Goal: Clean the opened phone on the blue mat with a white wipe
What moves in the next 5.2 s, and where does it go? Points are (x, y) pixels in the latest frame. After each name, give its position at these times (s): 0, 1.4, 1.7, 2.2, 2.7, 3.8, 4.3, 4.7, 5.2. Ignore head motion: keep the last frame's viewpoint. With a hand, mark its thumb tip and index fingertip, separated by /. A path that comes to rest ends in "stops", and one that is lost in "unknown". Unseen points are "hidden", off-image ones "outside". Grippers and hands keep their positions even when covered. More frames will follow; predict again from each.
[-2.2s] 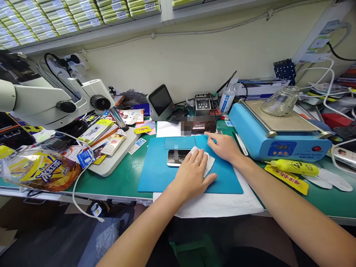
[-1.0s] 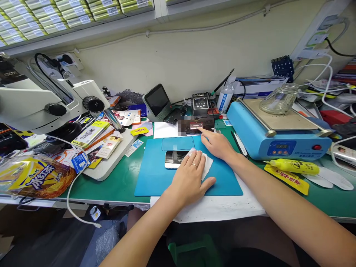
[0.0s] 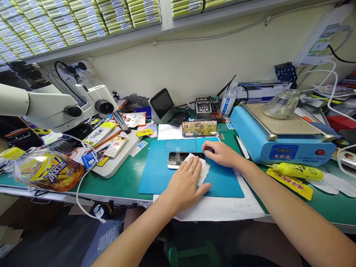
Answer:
white wipe: (202, 168) (183, 160) (202, 164) (204, 164) (205, 162) (205, 164) (202, 162) (183, 158) (189, 165)
left hand: (211, 184)/(202, 161) (192, 171)/(182, 153) (216, 180)/(202, 157) (218, 180)/(203, 156) (218, 176)/(202, 153) (217, 179)/(203, 156) (214, 177)/(200, 154) (194, 170)/(181, 151) (199, 181)/(188, 158)

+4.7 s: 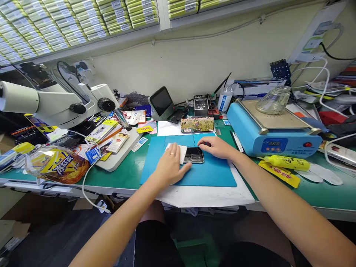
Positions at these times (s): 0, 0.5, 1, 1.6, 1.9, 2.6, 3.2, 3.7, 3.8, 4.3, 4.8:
white wipe: (181, 152) (187, 158) (184, 158) (183, 157) (200, 155) (196, 161) (165, 164) (158, 159) (158, 160) (150, 160) (150, 160)
clear glass screen protector: (180, 140) (180, 140) (180, 140) (180, 140) (180, 140) (180, 140) (180, 140) (180, 140) (178, 140) (187, 144) (203, 170)
left hand: (192, 163)/(180, 146) (196, 172)/(186, 152) (192, 172)/(184, 153) (193, 170)/(181, 151) (216, 173)/(200, 150) (210, 178)/(194, 155) (154, 163)/(168, 160) (154, 160)/(159, 155) (154, 160)/(159, 154) (165, 154)/(182, 150) (191, 179)/(200, 172)
right hand: (200, 145)/(197, 147) (199, 145)/(198, 148) (200, 145)/(197, 145) (200, 146)/(197, 146) (200, 146)/(197, 143) (200, 147)/(196, 144) (191, 143)/(188, 139) (182, 145)/(178, 136) (182, 145)/(178, 135) (188, 144)/(193, 147) (240, 168)/(210, 149)

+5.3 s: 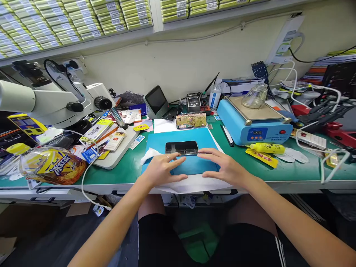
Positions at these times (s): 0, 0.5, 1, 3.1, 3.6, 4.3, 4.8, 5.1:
clear glass screen protector: (193, 164) (181, 147) (178, 147) (173, 146) (172, 147) (175, 147) (181, 146) (185, 145)
left hand: (187, 173)/(185, 158) (173, 156)/(172, 139) (171, 154)/(171, 141) (170, 154)/(170, 141) (168, 154)/(170, 141) (169, 155)/(171, 142) (171, 155)/(173, 142) (185, 152)/(185, 147)
right hand: (201, 173)/(195, 155) (188, 153)/(185, 143) (186, 152)/(183, 142) (191, 148)/(182, 144) (190, 151)/(184, 145) (191, 152)/(185, 148) stops

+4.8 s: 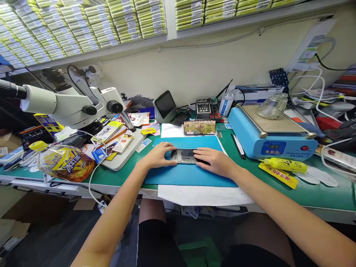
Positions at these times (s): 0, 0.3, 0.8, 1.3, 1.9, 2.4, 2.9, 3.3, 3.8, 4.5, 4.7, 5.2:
white wipe: hidden (151, 160) (164, 155) (177, 151) (182, 154) (180, 156) (180, 152) (193, 155) (195, 154) (179, 152) (178, 152) (185, 157)
left hand: (177, 163)/(179, 150) (191, 161)/(191, 156) (175, 156)/(177, 149) (177, 153)/(179, 155) (186, 164)/(188, 158) (182, 160)/(184, 156) (189, 169)/(188, 155) (204, 175)/(200, 158) (206, 170)/(202, 155) (183, 167)/(184, 154) (179, 167)/(182, 152) (191, 173)/(188, 157)
right hand: (198, 162)/(193, 157) (198, 161)/(193, 156) (202, 156)/(197, 154) (205, 151)/(200, 151) (205, 151)/(200, 152) (205, 152)/(200, 151) (203, 153)/(199, 149) (204, 153)/(199, 149) (205, 153)/(201, 149) (206, 152)/(201, 148) (206, 154)/(200, 148) (206, 162)/(197, 152)

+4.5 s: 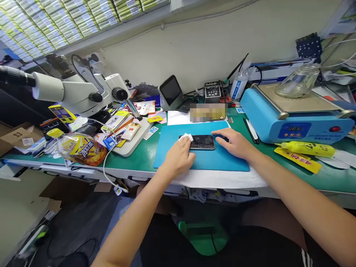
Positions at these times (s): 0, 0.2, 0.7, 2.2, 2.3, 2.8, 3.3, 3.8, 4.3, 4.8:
white wipe: (187, 138) (186, 137) (192, 141) (205, 136) (198, 137) (202, 138) (200, 136) (197, 137) (206, 137) (190, 138)
left hand: (192, 152)/(193, 140) (188, 152)/(190, 138) (200, 158)/(197, 143) (225, 157)/(217, 142) (212, 153)/(206, 141) (223, 158)/(212, 142) (224, 161)/(210, 140) (212, 153)/(209, 143) (223, 154)/(212, 140) (207, 155)/(200, 140)
right hand: (216, 137)/(210, 134) (216, 139)/(210, 134) (216, 147)/(206, 138) (209, 134)/(200, 131) (208, 133)/(200, 131) (209, 127)/(207, 134) (209, 123)/(209, 127) (206, 128)/(204, 127) stops

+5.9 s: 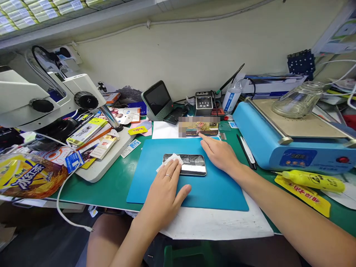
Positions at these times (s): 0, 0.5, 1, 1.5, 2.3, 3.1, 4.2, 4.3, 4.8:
white wipe: (172, 159) (172, 160) (190, 160) (177, 154) (200, 164) (181, 158) (178, 158) (174, 154) (170, 158)
left hand: (189, 184)/(184, 161) (188, 184)/(183, 162) (212, 190)/(201, 165) (203, 172)/(187, 153) (223, 192)/(208, 167) (199, 174)/(191, 160) (198, 181)/(186, 160) (197, 173)/(183, 155) (189, 176)/(177, 158)
right hand: (202, 140)/(198, 134) (212, 140)/(208, 135) (208, 142)/(202, 139) (199, 151)/(196, 157) (201, 149)/(199, 156) stops

